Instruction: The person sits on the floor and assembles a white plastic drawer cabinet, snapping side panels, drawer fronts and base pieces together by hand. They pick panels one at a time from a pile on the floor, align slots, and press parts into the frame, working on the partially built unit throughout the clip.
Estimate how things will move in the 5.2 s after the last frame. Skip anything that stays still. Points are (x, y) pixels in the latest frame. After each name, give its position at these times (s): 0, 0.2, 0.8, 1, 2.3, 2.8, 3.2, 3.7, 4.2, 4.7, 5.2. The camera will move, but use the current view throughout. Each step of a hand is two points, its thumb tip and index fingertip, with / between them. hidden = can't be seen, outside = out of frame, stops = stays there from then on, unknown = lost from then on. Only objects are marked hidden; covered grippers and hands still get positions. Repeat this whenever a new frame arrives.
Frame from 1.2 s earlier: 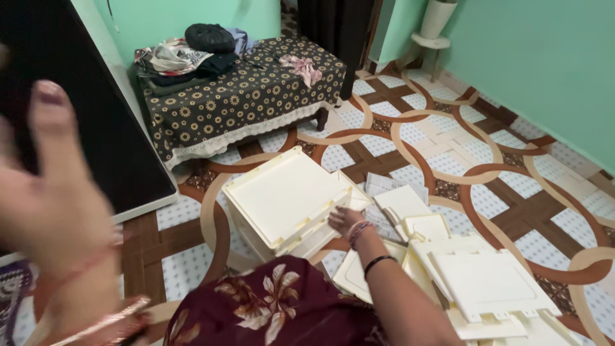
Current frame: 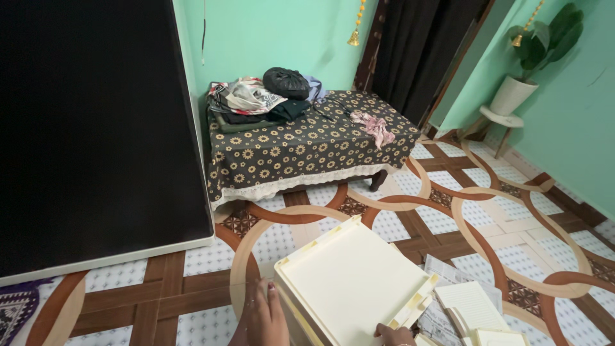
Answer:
partly assembled white plastic drawer cabinet: (354, 288) (353, 292) (357, 300) (342, 296) (340, 312) (327, 311) (328, 299) (323, 293) stops
left hand: (272, 288)/(266, 279) (277, 295)/(271, 286) (295, 323)/(277, 315) (308, 335)/(290, 331) (272, 314)/(265, 323) (252, 309)/(251, 318) (253, 303)/(258, 307) (258, 304)/(260, 304) (258, 305)/(260, 305) (263, 306)/(260, 310) (266, 303)/(258, 308)
right hand: (375, 332)/(379, 334) (385, 333)/(392, 336) (412, 325)/(414, 311) (398, 292)/(395, 272) (436, 311)/(437, 302) (415, 312)/(414, 298) (402, 274)/(398, 264) (397, 271)/(394, 262) (394, 272)/(391, 261) (396, 272)/(394, 265) (404, 277)/(398, 266)

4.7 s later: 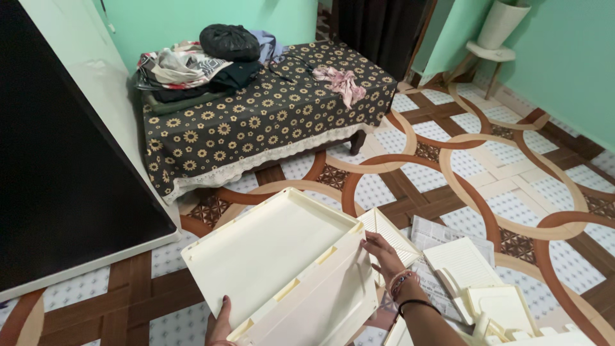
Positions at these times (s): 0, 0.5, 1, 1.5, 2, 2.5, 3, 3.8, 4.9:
partly assembled white plastic drawer cabinet: (286, 276) (287, 271) (285, 263) (305, 274) (285, 281) (326, 278) (356, 289) (359, 289) (361, 298)
left hand: (227, 295)/(227, 298) (229, 291)/(225, 296) (233, 288)/(223, 283) (256, 296)/(245, 291) (223, 312)/(220, 316) (248, 285)/(261, 286) (265, 283)/(276, 286) (283, 295)/(275, 282) (284, 300)/(259, 288)
right hand: (363, 243)/(363, 234) (372, 247)/(367, 235) (384, 252)/(371, 247) (372, 254)/(371, 263) (351, 259)/(355, 254) (392, 248)/(397, 240) (415, 249)/(424, 251) (419, 255)/(430, 256) (427, 256)/(439, 256)

